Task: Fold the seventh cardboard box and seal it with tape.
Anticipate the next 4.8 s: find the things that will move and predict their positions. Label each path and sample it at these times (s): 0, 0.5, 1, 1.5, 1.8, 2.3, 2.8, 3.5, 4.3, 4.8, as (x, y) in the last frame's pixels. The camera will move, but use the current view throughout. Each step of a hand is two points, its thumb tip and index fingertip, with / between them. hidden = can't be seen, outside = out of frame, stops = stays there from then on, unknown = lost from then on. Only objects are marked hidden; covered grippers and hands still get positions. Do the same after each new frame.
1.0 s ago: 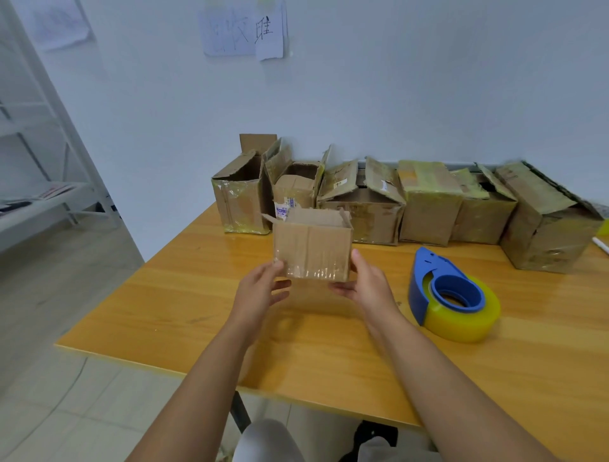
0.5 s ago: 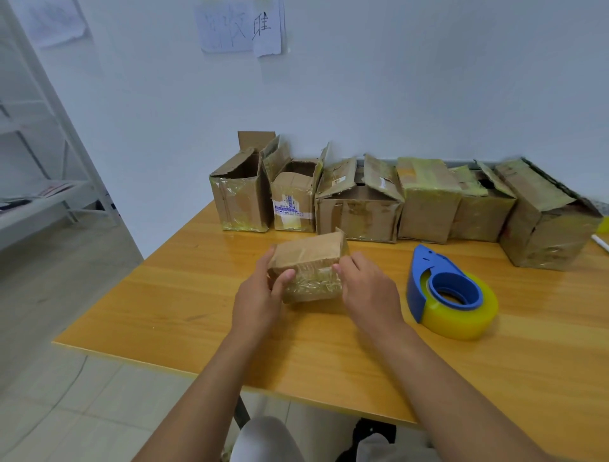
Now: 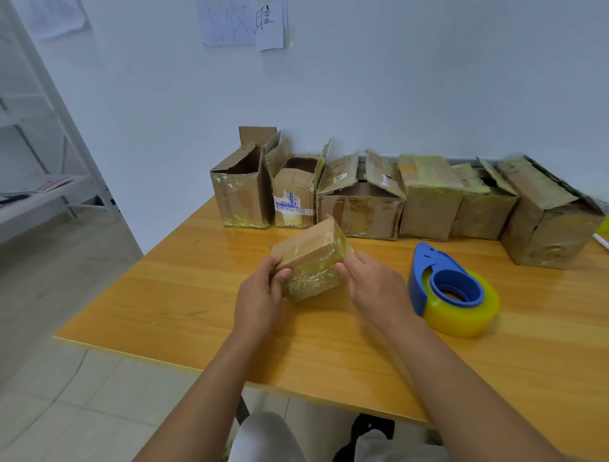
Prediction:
small open cardboard box: (310, 260) (317, 251) (315, 253) (258, 258) (279, 254) (297, 238) (290, 226) (285, 224) stops
left hand: (284, 268)/(281, 258) (300, 276)/(277, 245) (308, 291)/(285, 253) (262, 289)/(236, 262) (282, 291)/(265, 274) (304, 300)/(306, 268) (303, 272)/(297, 250) (298, 267)/(296, 243) (402, 242)/(413, 191) (398, 245)/(410, 190)
right hand: (338, 264)/(349, 274) (333, 248)/(351, 229) (314, 267)/(344, 233) (262, 294)/(269, 264) (299, 267)/(306, 256) (306, 281)/(298, 264) (308, 267)/(308, 243) (333, 265)/(332, 249) (462, 250)/(475, 187) (472, 252)/(488, 191)

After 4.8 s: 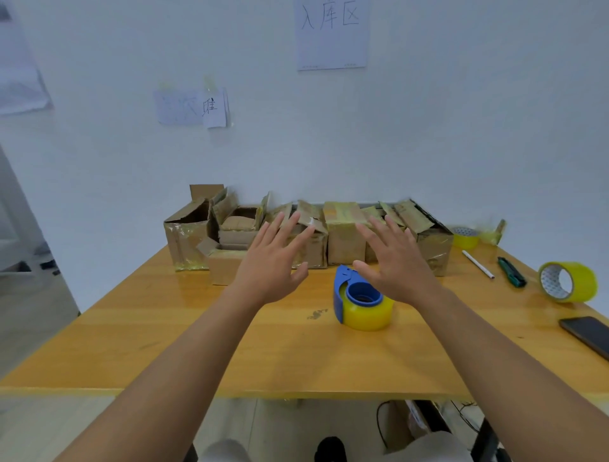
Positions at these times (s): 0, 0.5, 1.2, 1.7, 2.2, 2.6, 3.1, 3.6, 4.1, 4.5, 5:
taped cardboard box with orange patch: (344, 231) (344, 231) (346, 225) (344, 219) (349, 226) (360, 211) (373, 197) (367, 215) (333, 198) (344, 206) (360, 213)
cardboard box with torn yellow-taped flaps: (379, 213) (379, 213) (379, 213) (379, 213) (379, 213) hidden hidden hidden (382, 231) (394, 228) (394, 220)
left hand: (308, 260)/(311, 222) (325, 259)/(328, 224) (340, 238)/(341, 218) (345, 230)/(325, 214) (344, 234)/(329, 225) (337, 227)/(337, 235) (342, 211)/(345, 215) (361, 227)/(342, 206) (336, 217)/(315, 206) (343, 224)/(323, 213) (355, 237)/(338, 217)
right hand: (355, 260)/(359, 220) (351, 261)/(354, 225) (352, 239)/(353, 217) (353, 241)/(362, 228) (369, 238)/(372, 227) (401, 201)/(378, 215) (397, 217)/(384, 219) (374, 235)/(378, 220) (368, 252)/(365, 229) (375, 247)/(370, 231) (364, 227)/(383, 208)

